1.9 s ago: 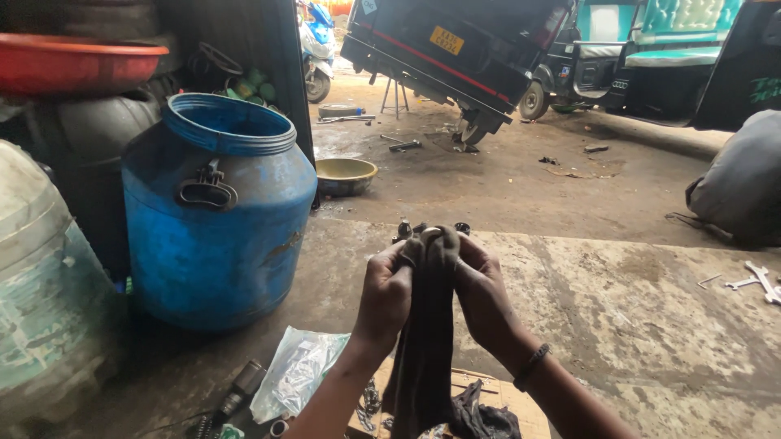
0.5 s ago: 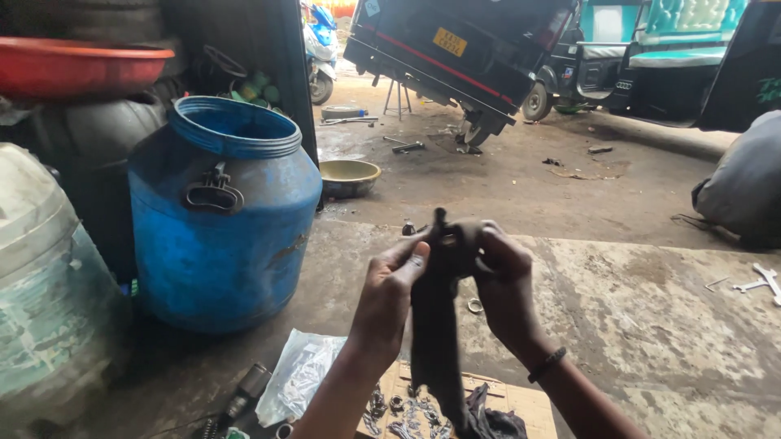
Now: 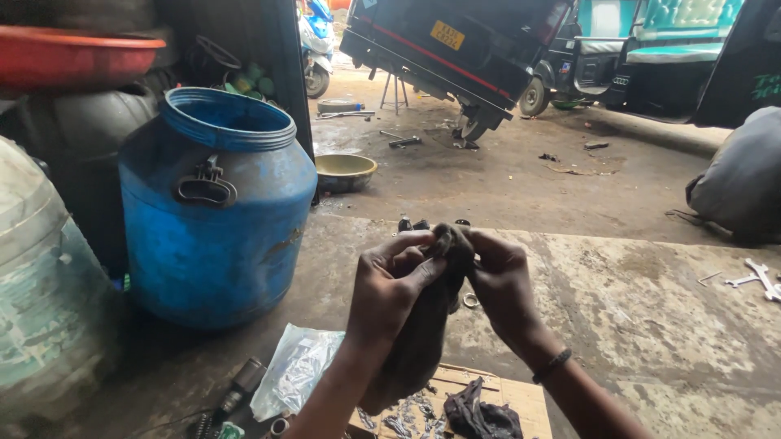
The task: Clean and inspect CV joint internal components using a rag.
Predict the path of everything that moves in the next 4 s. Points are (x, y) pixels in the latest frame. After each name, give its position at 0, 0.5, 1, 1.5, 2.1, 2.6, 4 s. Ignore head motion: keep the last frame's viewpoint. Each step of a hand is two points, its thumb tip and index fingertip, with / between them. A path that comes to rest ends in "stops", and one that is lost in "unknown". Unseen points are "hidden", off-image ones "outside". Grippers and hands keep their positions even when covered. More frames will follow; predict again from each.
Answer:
dark olive cloth: (422, 317) (429, 323) (427, 286) (431, 322) (430, 314) (405, 303) (424, 329)
small steel roller ring: (438, 239) (431, 244) (394, 249) hidden hidden hidden (409, 261)
left hand: (443, 265)/(444, 242) (425, 258)/(430, 251) (391, 247)/(381, 227) (415, 258)/(422, 227) (394, 270)/(420, 229) (394, 263)/(404, 251) (393, 272)/(409, 240)
right hand: (451, 256)/(448, 234) (442, 260)/(437, 236) (455, 268)/(447, 259) (459, 272)/(433, 258) (434, 284)/(422, 252) (417, 268)/(401, 258) (439, 262)/(411, 267)

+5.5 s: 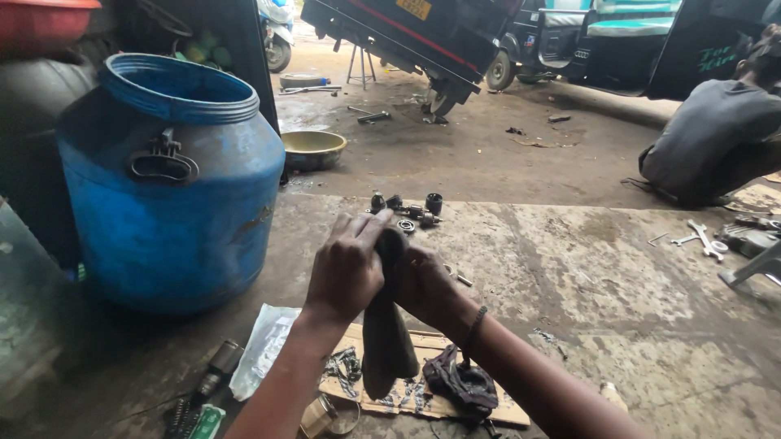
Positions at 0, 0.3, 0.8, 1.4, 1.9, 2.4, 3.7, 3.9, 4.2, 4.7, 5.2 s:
dark olive cloth: (387, 317) (385, 320) (395, 321) (379, 285) (404, 296) (394, 293) (354, 360) (354, 368) (394, 358) (491, 360) outside
small steel roller ring: hidden hidden hidden (370, 225) (380, 235) hidden hidden (341, 309) (296, 398) outside outside
left hand: (368, 249)/(383, 212) (363, 268)/(387, 218) (382, 250)/(381, 234) (371, 232)/(376, 225) (382, 236)/(389, 226) (387, 244)/(396, 234) (331, 316)/(345, 285) (346, 335)/(356, 317) (310, 408)/(312, 390) outside outside
right hand: (396, 257)/(384, 255) (393, 263)/(380, 258) (393, 243)/(378, 240) (385, 244)/(381, 229) (413, 225)/(384, 236) (397, 237)/(390, 233) (359, 339)/(356, 342) (358, 323)/(344, 328) (383, 326)/(371, 323) (494, 431)/(436, 381) outside

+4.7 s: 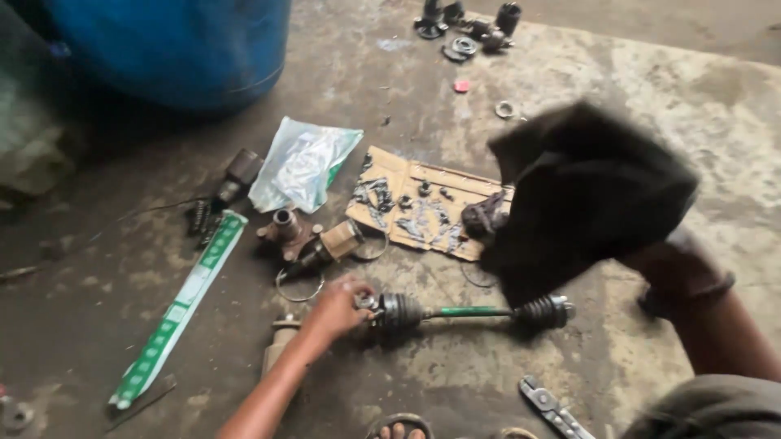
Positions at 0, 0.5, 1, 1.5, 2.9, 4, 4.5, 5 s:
dark olive cloth: (586, 195) (463, 341) (468, 345) (479, 347) stops
greasy purple-black rag: (483, 217) (483, 217) (483, 217) (483, 217) (483, 217) (483, 217) (483, 217) (504, 217)
left hand: (370, 315)/(367, 293) (368, 313)/(369, 289) (357, 287)/(356, 274) (400, 203)/(403, 199) (409, 197)/(409, 181) (435, 206)/(434, 208) (439, 219)/(429, 212) (429, 212)/(427, 212)
right hand: (615, 258)/(524, 197) (490, 362)/(461, 314) (497, 358)/(477, 304) (511, 294)/(504, 283) (529, 241)/(534, 236) (537, 237)/(549, 228) (540, 234)/(554, 226) (536, 227)/(546, 219)

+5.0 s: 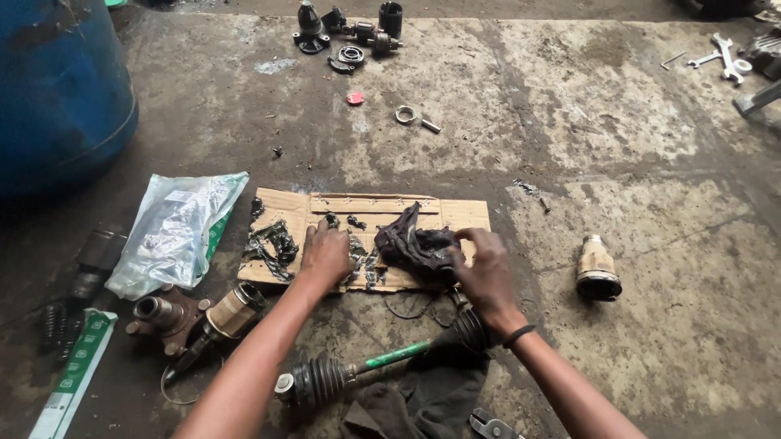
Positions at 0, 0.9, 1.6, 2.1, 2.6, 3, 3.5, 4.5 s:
left hand: (339, 254)/(338, 253) (331, 257)/(331, 255) (322, 246)/(321, 246) (330, 270)/(332, 272) (337, 281)/(329, 270) (323, 266)/(329, 266) (336, 257)/(330, 249) (324, 245)/(322, 236)
right hand: (452, 250)/(461, 237) (412, 223)/(423, 229) (402, 227)/(410, 214) (422, 216)/(419, 193) (445, 214)/(445, 195) (462, 213)/(463, 200) (461, 219)/(462, 204) (443, 228)/(441, 213)

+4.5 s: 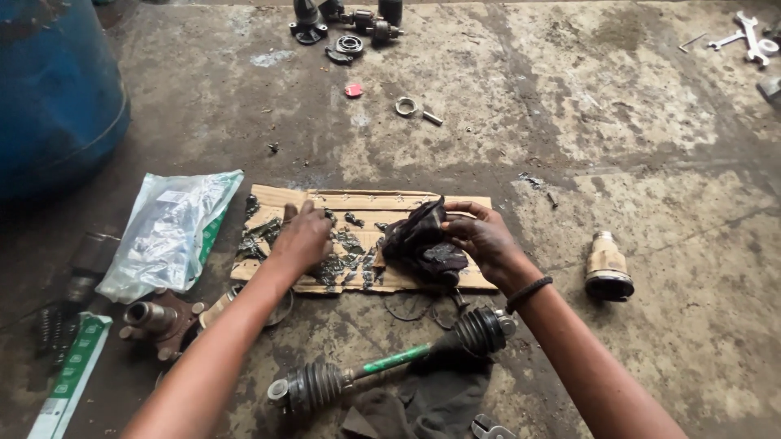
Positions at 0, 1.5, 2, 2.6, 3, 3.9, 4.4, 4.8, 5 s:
greasy purple-black rag: (423, 244) (425, 253) (441, 245) (450, 243) (456, 236) stops
left hand: (328, 242)/(326, 232) (381, 265)/(389, 262) (400, 251)/(415, 243) (419, 242)/(430, 241) (429, 250)/(431, 243) (423, 251)/(432, 239) (432, 252)/(433, 253) (425, 239)/(427, 237) (437, 235)/(436, 236)
right hand: (448, 225)/(446, 209) (456, 247)/(442, 243) (468, 245)/(454, 236) (467, 248)/(460, 241) (476, 250)/(473, 245) (474, 250)/(466, 239) (469, 251)/(463, 241) (463, 247)/(459, 234) (445, 244)/(443, 223)

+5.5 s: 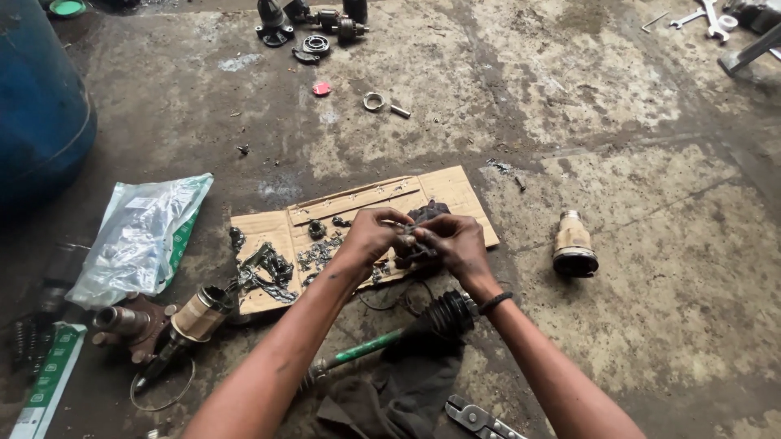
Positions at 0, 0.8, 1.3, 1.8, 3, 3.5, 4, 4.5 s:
greasy purple-black rag: (421, 235) (426, 239) (428, 241) (431, 247) (421, 238) (433, 252) (429, 245) (425, 245)
small steel roller ring: (409, 230) (419, 227) (426, 228) (420, 225) (439, 221) (436, 218) (436, 214) (418, 203)
left hand: (407, 237)/(411, 225) (408, 245)/(419, 217) (423, 230)/(422, 228) (417, 230)/(418, 226) (398, 207)/(403, 215) (433, 238)/(432, 208) (415, 219)/(430, 205) (422, 218)/(422, 217)
right hand: (420, 233)/(418, 226) (435, 230)/(428, 222) (433, 227)/(422, 233) (431, 240)/(424, 236) (439, 233)/(435, 225) (445, 221)/(434, 218) (443, 218)/(432, 215) (440, 217)/(429, 193)

